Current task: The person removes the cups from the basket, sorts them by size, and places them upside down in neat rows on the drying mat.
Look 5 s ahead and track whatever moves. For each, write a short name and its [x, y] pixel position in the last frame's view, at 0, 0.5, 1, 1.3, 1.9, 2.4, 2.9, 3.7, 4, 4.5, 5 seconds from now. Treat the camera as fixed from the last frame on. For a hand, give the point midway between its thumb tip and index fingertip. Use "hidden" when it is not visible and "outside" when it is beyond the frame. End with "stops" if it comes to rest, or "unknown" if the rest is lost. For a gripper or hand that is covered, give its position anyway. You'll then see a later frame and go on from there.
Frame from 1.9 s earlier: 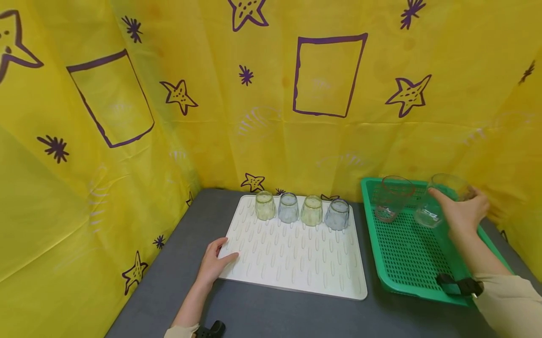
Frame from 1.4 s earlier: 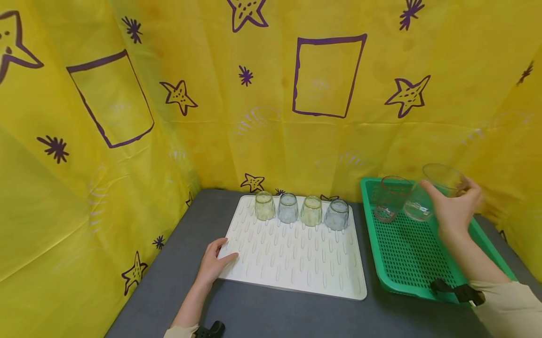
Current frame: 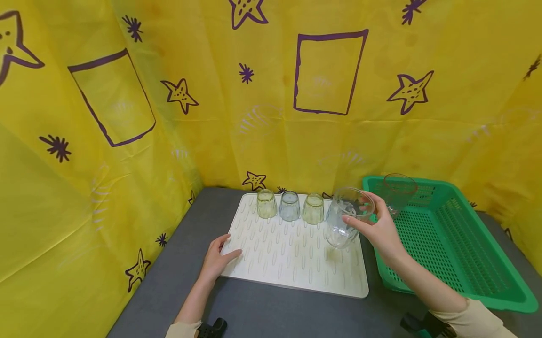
tall clear glass: [348, 217] [336, 228] [318, 237] [312, 243] [307, 248] [304, 241] [306, 241] [309, 251] [310, 253] [310, 252] [309, 247]
left hand: [231, 246] [262, 239] [294, 243] [301, 243] [305, 249] [293, 237] [293, 238] [286, 241] [289, 246] [285, 245] [280, 241]
right hand: [354, 204] [337, 217] [319, 228] [312, 234] [308, 239] [314, 243] [309, 247] [313, 256] [313, 260] [316, 255] [323, 247]

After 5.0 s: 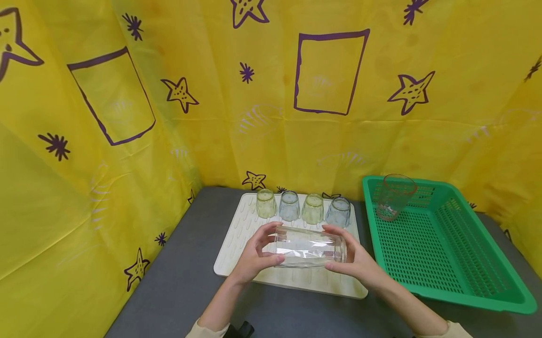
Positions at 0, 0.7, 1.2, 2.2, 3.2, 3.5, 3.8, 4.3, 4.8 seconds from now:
tall clear glass: [308, 247] [306, 247] [299, 244] [267, 231] [256, 229] [253, 229] stops
left hand: [280, 241] [278, 241] [261, 233] [220, 237] [222, 241] [223, 243] [223, 244] stops
right hand: [322, 247] [320, 250] [314, 244] [269, 223] [250, 220] [246, 220] [244, 220] [250, 217] [301, 196]

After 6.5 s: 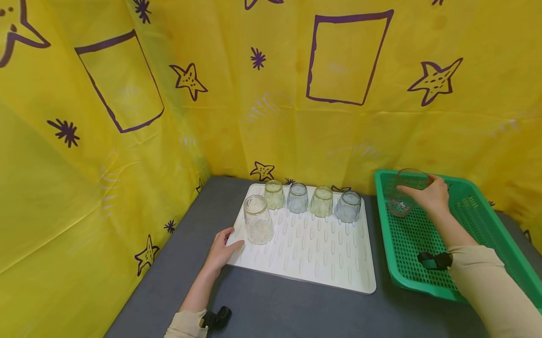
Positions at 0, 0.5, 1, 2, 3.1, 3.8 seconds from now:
tall pink glass: [406, 192] [410, 192] [417, 192] [384, 205] [332, 237] [321, 248]
left hand: [234, 238] [233, 238] [233, 238] [228, 231] [302, 239] [315, 245]
right hand: [417, 180] [422, 178] [427, 177] [390, 191] [332, 226] [318, 239]

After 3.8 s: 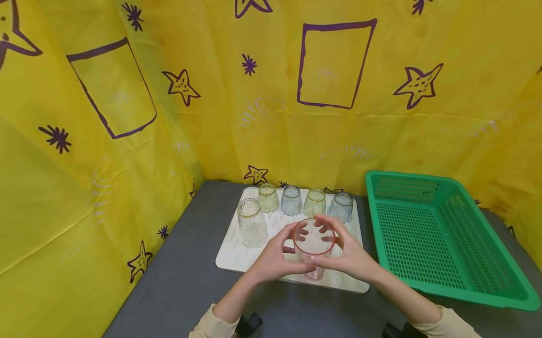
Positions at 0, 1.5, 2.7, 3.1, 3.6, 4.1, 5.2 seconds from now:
tall pink glass: [314, 248] [312, 245] [313, 244] [312, 245] [313, 233] [302, 227] [292, 226]
left hand: [308, 245] [287, 238] [287, 242] [286, 242] [254, 230] [235, 239] [234, 251]
right hand: [311, 239] [320, 253] [328, 241] [327, 242] [325, 226] [302, 217] [287, 218]

